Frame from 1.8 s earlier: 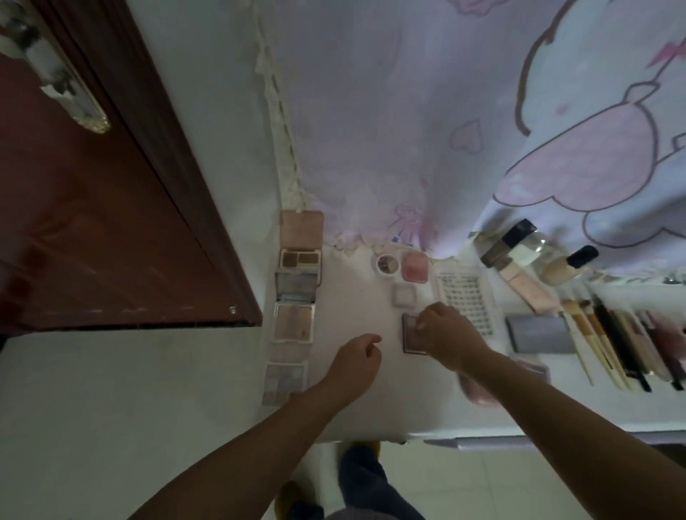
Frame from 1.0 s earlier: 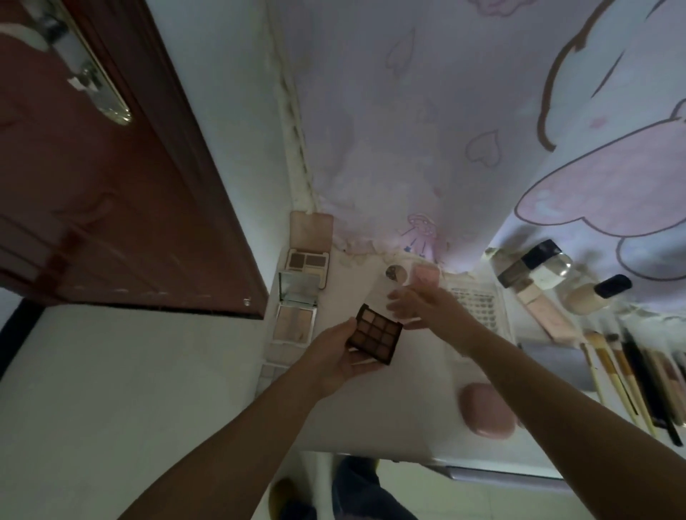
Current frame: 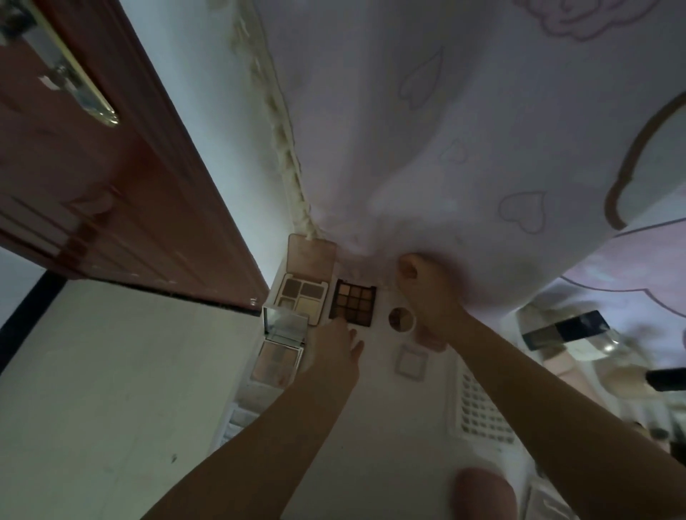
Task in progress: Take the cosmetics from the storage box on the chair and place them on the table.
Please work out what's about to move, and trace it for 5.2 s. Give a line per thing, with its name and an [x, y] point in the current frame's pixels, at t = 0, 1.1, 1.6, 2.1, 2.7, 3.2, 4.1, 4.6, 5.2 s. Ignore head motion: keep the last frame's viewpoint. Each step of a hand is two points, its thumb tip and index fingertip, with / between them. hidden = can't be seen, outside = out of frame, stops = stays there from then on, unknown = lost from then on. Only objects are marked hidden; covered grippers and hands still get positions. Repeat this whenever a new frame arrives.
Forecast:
small round concealer pot: [401, 318] [378, 376] [378, 317] [397, 316] stops
round clear printed lid: [401, 317] [387, 377] [427, 306] [419, 300] stops
small clear square compact: [412, 362] [412, 362] [412, 362] [412, 362] [399, 358] [361, 373] [325, 367] stops
pink square blush compact: [431, 340] [431, 340] [431, 340] [431, 340] [431, 340] [431, 340] [431, 340] [431, 329] [393, 372]
left hand: [348, 327]/[353, 322] [372, 345]/[393, 387] [387, 324]/[388, 317] [399, 333]/[385, 302] [383, 345]/[385, 351] [354, 360]/[376, 372] [321, 385]/[318, 381] [404, 359]/[406, 357] [382, 360]/[407, 371]
right hand: [396, 271]/[395, 270] [376, 383]/[371, 348] [416, 316]/[424, 295] [418, 308]/[426, 283] [395, 365]/[405, 349] [352, 377]/[362, 369] [345, 336]/[344, 327] [423, 335]/[434, 320] [385, 390]/[393, 372]

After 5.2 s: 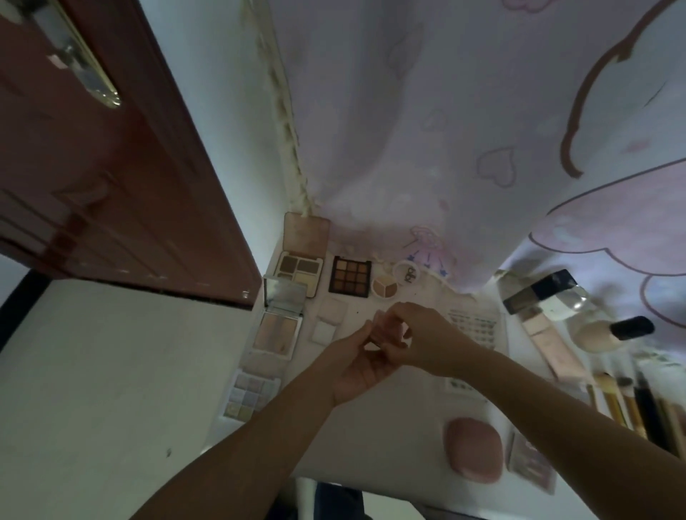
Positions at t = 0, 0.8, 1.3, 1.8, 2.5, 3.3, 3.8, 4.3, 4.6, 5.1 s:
pink square blush compact: [386, 330] [364, 338] [359, 333] stops
rounded pink cushion compact: [474, 449] [474, 449] [474, 449] [447, 450] [334, 402] [308, 383] stops
clear four-pan eyeshadow palette: [532, 462] [532, 462] [532, 462] [532, 462] [532, 462] [532, 462] [539, 463] [466, 424] [423, 407] [382, 414]
left hand: [376, 321]/[399, 330] [361, 351]/[365, 348] [378, 367]/[384, 368] [440, 436]/[451, 444] [314, 388]/[345, 401] [348, 424]/[347, 434] [509, 455]/[520, 459] [444, 403]/[470, 416] [392, 387]/[432, 397] [360, 405]/[382, 412]
right hand: [379, 347]/[386, 332] [381, 306]/[378, 306] [423, 321]/[418, 317] [451, 477]/[448, 434] [360, 356]/[354, 356] [411, 375]/[405, 372] [527, 488]/[527, 451] [457, 444]/[446, 403] [416, 415]/[407, 385] [399, 368]/[400, 375]

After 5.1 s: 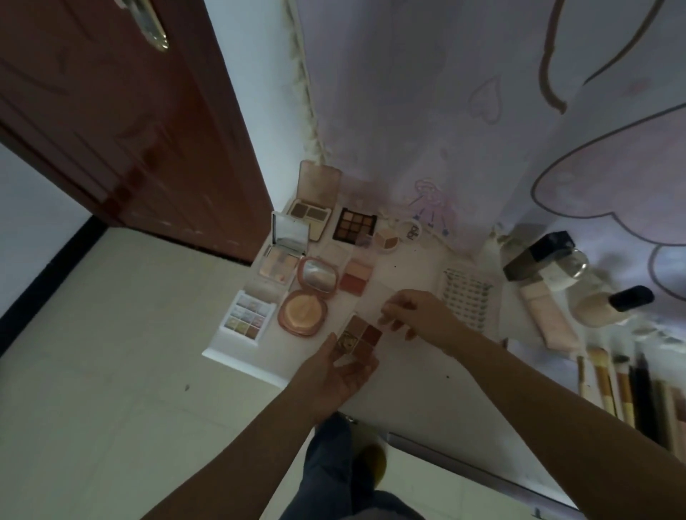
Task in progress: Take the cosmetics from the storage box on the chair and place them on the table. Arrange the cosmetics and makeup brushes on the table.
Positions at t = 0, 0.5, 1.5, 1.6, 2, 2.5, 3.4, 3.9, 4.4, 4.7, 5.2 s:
clear four-pan eyeshadow palette: [359, 338] [333, 345] [339, 343] stops
false eyelash tray: [467, 301] [467, 301] [416, 291] [421, 287] [424, 290] [500, 288] [478, 293] [455, 267] stops
clear eyelash tray cover: [467, 301] [467, 301] [415, 291] [420, 287] [422, 290] [489, 287] [379, 251] [393, 221] [409, 216] hidden hidden
silver rectangular powder compact: [544, 368] [544, 368] [544, 368] [544, 368] [544, 368] [544, 368] [544, 368] [544, 368] [544, 368] [535, 365] [520, 351]
left hand: [343, 333]/[363, 345] [337, 361]/[335, 361] [456, 309]/[431, 268] [438, 307]/[413, 263] [452, 326]/[412, 266] [505, 293]/[486, 261] [395, 263]/[404, 262] [392, 237]/[393, 230] [426, 245]/[420, 214] [499, 361]/[506, 350] [474, 298]/[513, 341]
right hand: [384, 307]/[384, 314] [349, 313]/[359, 288] [476, 307]/[480, 296] [469, 308]/[472, 296] [461, 309]/[455, 304] [499, 271]/[466, 273] [507, 291]/[488, 283] [488, 267]/[475, 263] [529, 311]/[515, 303] [523, 389]/[523, 363] [498, 376]/[498, 332]

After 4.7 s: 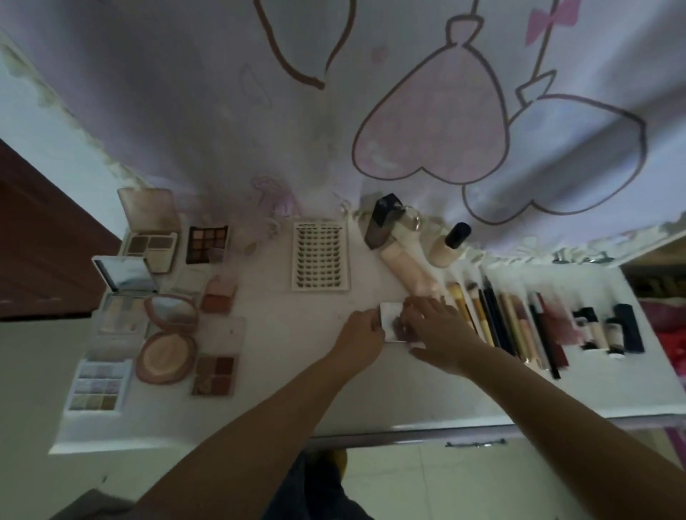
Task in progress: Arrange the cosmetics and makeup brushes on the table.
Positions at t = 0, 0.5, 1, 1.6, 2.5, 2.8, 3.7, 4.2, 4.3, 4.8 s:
silver rectangular powder compact: [401, 322] [355, 343] [308, 323] [303, 310] [274, 325] [275, 314] stops
pink cosmetic tube: [413, 273] [413, 273] [413, 273] [413, 273] [413, 273] [401, 260] [370, 291] [285, 365] [269, 369] [258, 405]
pink tube cap: [392, 252] [392, 252] [392, 252] [392, 252] [392, 252] [390, 255] [390, 275] [344, 302] [348, 295] [306, 379]
left hand: [377, 328]/[384, 315] [326, 282]/[373, 309] [325, 294]/[330, 265] [301, 294]/[313, 274] [272, 344]/[269, 339] [340, 335]/[344, 335] [368, 301]/[361, 292] [300, 327]/[313, 347] [278, 340]/[294, 347] [258, 378]/[251, 375]
right hand: [405, 345]/[400, 321] [360, 349]/[349, 308] [314, 296]/[327, 284] [335, 278]/[323, 272] [282, 282]/[278, 278] [394, 260]/[392, 268] [376, 251]/[381, 297] [340, 301]/[329, 298] [346, 294]/[334, 286] [298, 369]/[307, 366]

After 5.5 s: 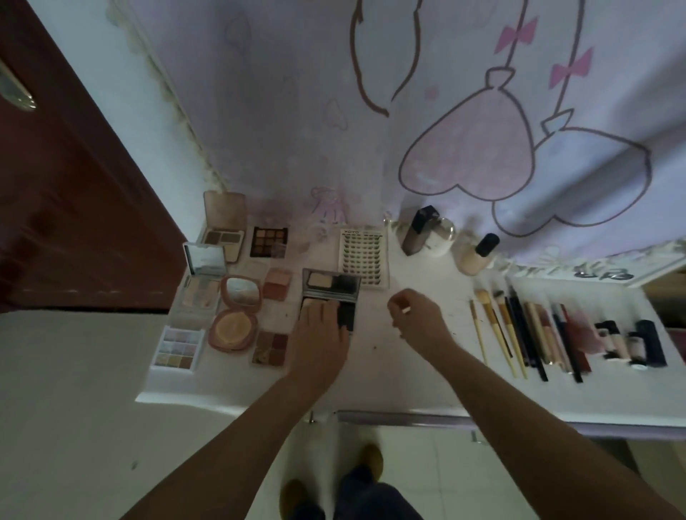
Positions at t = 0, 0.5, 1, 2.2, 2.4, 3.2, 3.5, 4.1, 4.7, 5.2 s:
dark square foundation bottle: [415, 239] [413, 235] [418, 223] [404, 220] [406, 218] [413, 213] stops
black square bottle cap: [426, 219] [418, 221] [434, 200] [416, 258] [415, 255] [407, 241] stops
small white bottle: [438, 240] [438, 240] [438, 240] [438, 240] [438, 240] [436, 236] [448, 231] [437, 267] [415, 268] [425, 250]
shiny bottle cap: [445, 228] [445, 228] [445, 228] [445, 228] [445, 228] [441, 222] [464, 219] [472, 240] [474, 213] [443, 226]
left hand: [340, 329]/[332, 306] [419, 234]/[410, 226] [431, 227]/[428, 218] [409, 228]/[401, 226] [408, 229]/[398, 224] [447, 258]/[426, 232] [459, 237]/[445, 215] [457, 261]/[462, 272] [421, 257]/[422, 259] [430, 253]/[426, 262]
right hand: [389, 303]/[389, 304] [426, 226]/[406, 207] [423, 215]/[418, 209] [415, 262]/[417, 261] [417, 259]/[417, 254] [438, 223]/[440, 226] [447, 202]/[466, 223] [468, 216]/[446, 233] [472, 216]/[463, 212] [440, 239]/[448, 235]

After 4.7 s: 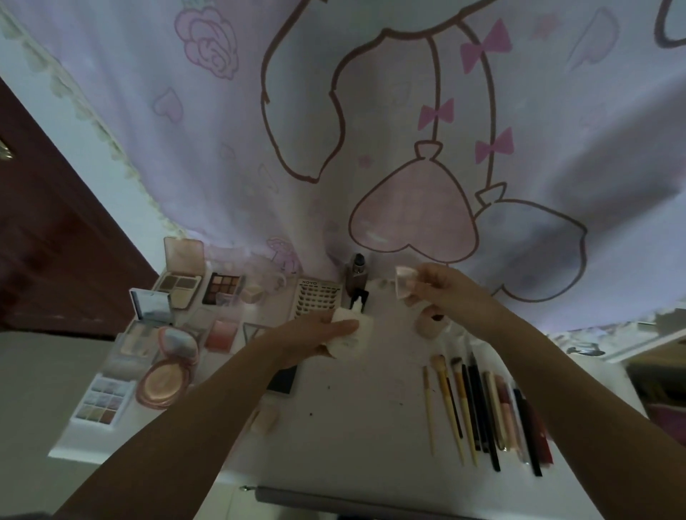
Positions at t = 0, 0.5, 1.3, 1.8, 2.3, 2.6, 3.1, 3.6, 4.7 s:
small white bottle: [349, 332] [376, 307] [379, 293] stops
beige foundation bottle: [430, 324] [430, 324] [430, 324] [422, 322] [376, 310] [365, 307] [369, 317] [370, 312] [361, 312]
black applicator cap: [439, 308] [439, 308] [439, 308] [434, 309] [402, 287] [395, 287] [407, 307] [438, 271] [472, 278]
left hand: [356, 322]/[360, 323] [381, 312]/[376, 322] [399, 333]/[401, 323] [431, 330]/[424, 321] [396, 332]/[389, 330] [390, 328]/[383, 309] [389, 335]/[385, 312] [387, 330]/[386, 314] [379, 323]/[380, 312]
right hand: [405, 283]/[400, 278] [393, 298]/[401, 294] [421, 273]/[424, 277] [426, 294]/[442, 307] [394, 276]/[390, 285] [391, 282]/[388, 289] [391, 283]/[399, 303] [421, 259]/[422, 270] [466, 270]/[463, 280]

